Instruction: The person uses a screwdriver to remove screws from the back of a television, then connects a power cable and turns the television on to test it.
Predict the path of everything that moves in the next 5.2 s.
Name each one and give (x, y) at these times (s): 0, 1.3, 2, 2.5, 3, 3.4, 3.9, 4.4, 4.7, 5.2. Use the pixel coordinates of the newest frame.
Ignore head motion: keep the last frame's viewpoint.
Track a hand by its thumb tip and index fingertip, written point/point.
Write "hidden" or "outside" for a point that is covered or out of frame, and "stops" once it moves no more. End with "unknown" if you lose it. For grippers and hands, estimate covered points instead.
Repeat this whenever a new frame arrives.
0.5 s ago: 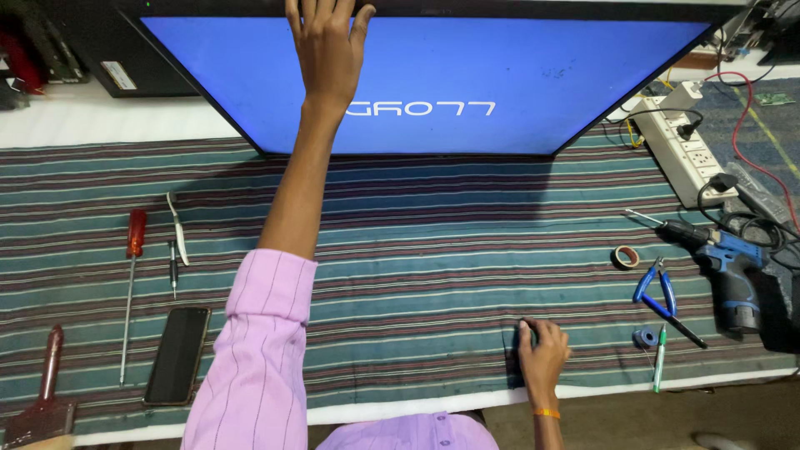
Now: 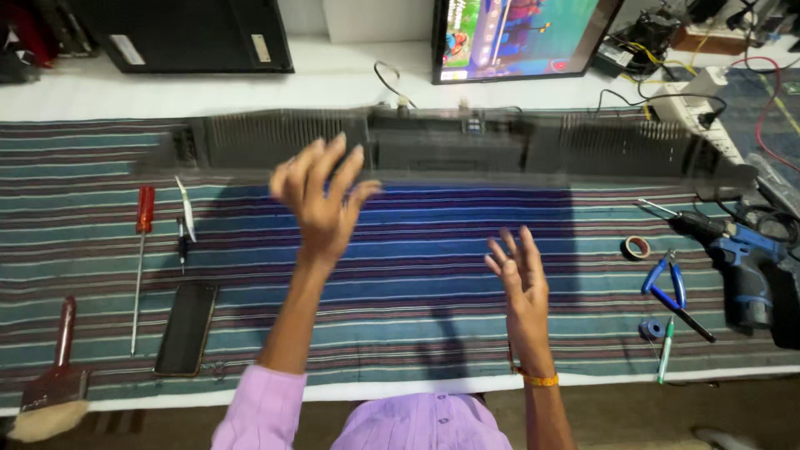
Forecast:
black flat-screen television: (444, 148) (417, 224) (421, 231) stops
left hand: (377, 186)/(361, 158) (363, 267)/(349, 246) (364, 263)/(350, 247) (368, 264)/(350, 253) stops
right hand: (511, 263)/(520, 231) (523, 301)/(519, 304) (526, 266)/(543, 254) (526, 267)/(536, 261) stops

